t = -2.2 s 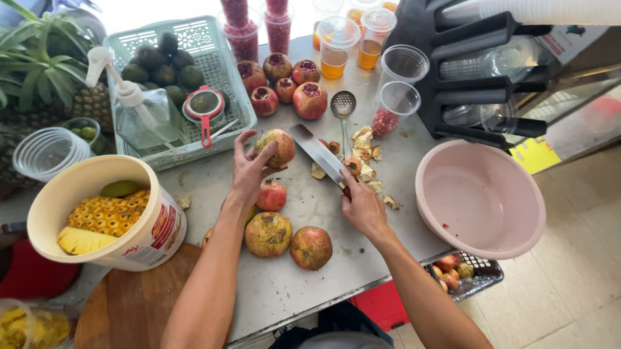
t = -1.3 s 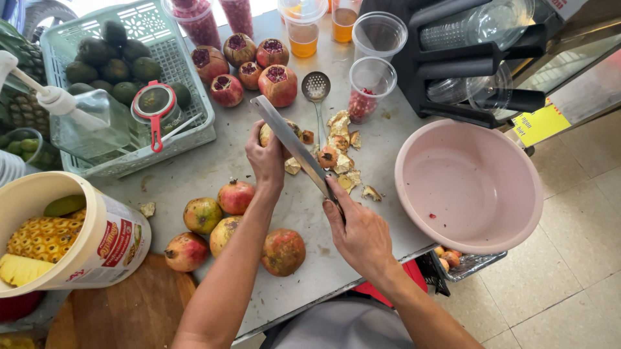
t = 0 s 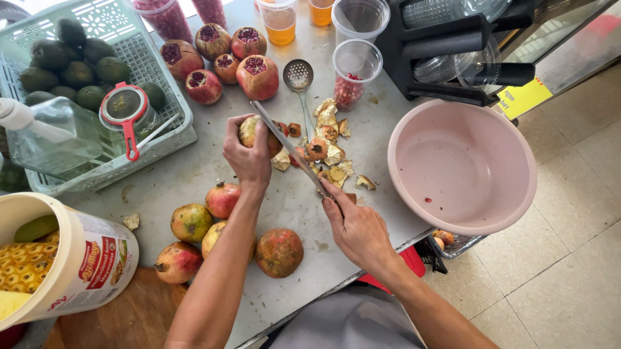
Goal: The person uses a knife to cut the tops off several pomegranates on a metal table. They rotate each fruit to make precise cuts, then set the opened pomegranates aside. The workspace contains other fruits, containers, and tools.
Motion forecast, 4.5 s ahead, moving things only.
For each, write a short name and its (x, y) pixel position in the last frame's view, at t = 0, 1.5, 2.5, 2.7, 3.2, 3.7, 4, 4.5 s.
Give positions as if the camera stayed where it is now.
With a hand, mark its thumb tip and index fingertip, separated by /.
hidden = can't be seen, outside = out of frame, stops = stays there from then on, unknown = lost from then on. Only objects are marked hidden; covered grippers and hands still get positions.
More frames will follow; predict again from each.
long kitchen knife: (294, 153) (323, 91) (284, 120) (286, 120) (281, 119) (296, 139) (280, 130) (280, 129)
mottled yellow-red pomegranate: (259, 135) (297, 137) (272, 126) (275, 126) (269, 126) (237, 114) (259, 124) (261, 124)
left hand: (262, 120)/(254, 119) (261, 122)/(283, 120) (244, 113)/(265, 104) (245, 113)/(266, 104) (239, 115)/(260, 109) (205, 98)/(237, 97) (230, 102)/(263, 114) (234, 104)/(260, 114)
right hand: (324, 197)/(323, 175) (305, 154)/(316, 127) (312, 176)/(310, 157) (312, 175)/(311, 157) (310, 172)/(310, 160) (324, 192)/(322, 175) (311, 180)/(309, 161) (312, 179)/(310, 162)

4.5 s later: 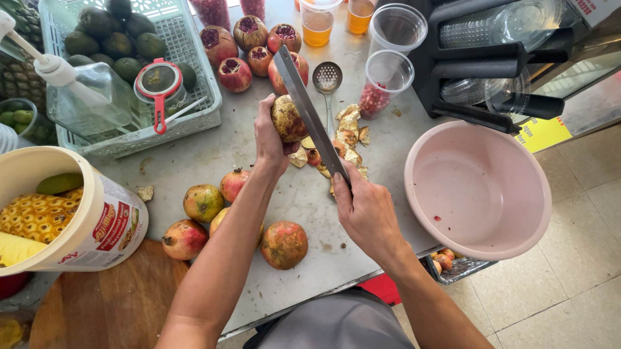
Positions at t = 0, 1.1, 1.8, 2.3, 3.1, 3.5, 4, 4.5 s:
long kitchen knife: (312, 124) (326, 160) (309, 122) (307, 118) (320, 146) (306, 130) (301, 113) (313, 157)
mottled yellow-red pomegranate: (291, 118) (267, 102) (287, 118) (294, 123) (261, 100) (279, 118) (290, 125) (255, 99)
left hand: (269, 95)/(291, 108) (240, 79)/(268, 92) (261, 96)/(285, 109) (268, 104)/(287, 117) (229, 85)/(266, 91) (254, 98)/(280, 108) (265, 104)/(286, 112) (230, 79)/(260, 88)
right hand: (336, 177)/(335, 160) (350, 202)/(347, 183) (332, 176)/(331, 158) (330, 170)/(330, 153) (344, 195)/(342, 180) (329, 179)/(327, 162) (326, 166)/(326, 147) (343, 201)/(340, 180)

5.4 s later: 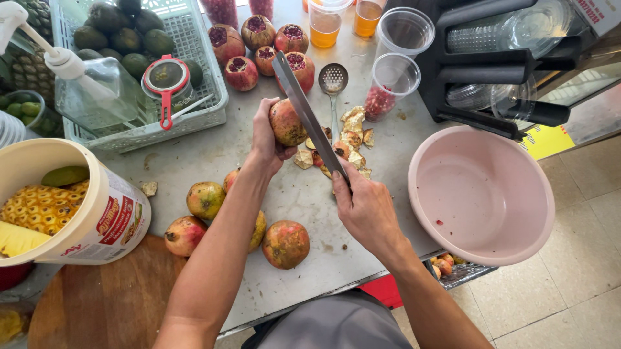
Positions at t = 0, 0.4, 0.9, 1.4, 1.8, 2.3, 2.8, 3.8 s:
long kitchen knife: (313, 128) (311, 113) (321, 157) (319, 153) (320, 153) (314, 153) (319, 150) (321, 157)
mottled yellow-red pomegranate: (289, 122) (302, 132) (266, 109) (266, 108) (268, 107) (267, 112) (265, 112) (276, 123)
left hand: (273, 96)/(297, 113) (282, 105)/(297, 120) (248, 86)/(270, 98) (247, 84)/(273, 96) (248, 84)/(271, 96) (239, 101)/(259, 96) (239, 97)/(259, 94) (250, 118)/(258, 105)
right hand: (334, 175)/(334, 157) (334, 162)/(335, 146) (350, 200)/(346, 181) (356, 194)/(350, 174) (355, 192)/(351, 172) (345, 191)/(339, 176) (356, 185)/(345, 184) (356, 197)/(350, 211)

